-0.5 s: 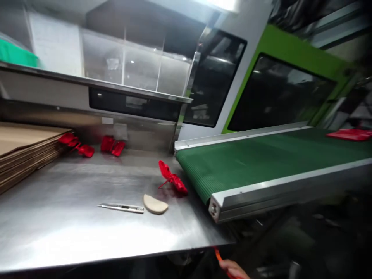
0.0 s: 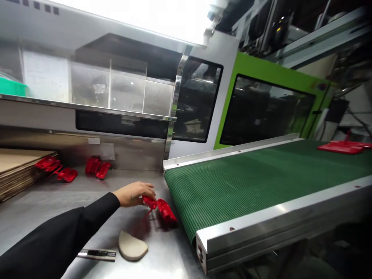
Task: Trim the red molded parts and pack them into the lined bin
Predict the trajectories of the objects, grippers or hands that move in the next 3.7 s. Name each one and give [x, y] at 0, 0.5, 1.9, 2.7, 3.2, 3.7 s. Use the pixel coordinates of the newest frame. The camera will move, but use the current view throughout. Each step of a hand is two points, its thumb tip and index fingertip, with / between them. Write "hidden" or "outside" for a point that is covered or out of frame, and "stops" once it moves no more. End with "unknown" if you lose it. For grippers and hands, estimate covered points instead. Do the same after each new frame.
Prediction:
red molded part: [149, 202] [69, 272] outside hidden hidden outside
red molded part: [166, 212] hidden hidden [127, 227] stops
red plastic runner: [155, 208] [104, 278] outside hidden hidden hidden
left hand: [149, 205]/[154, 200] outside/[37, 259] outside unknown

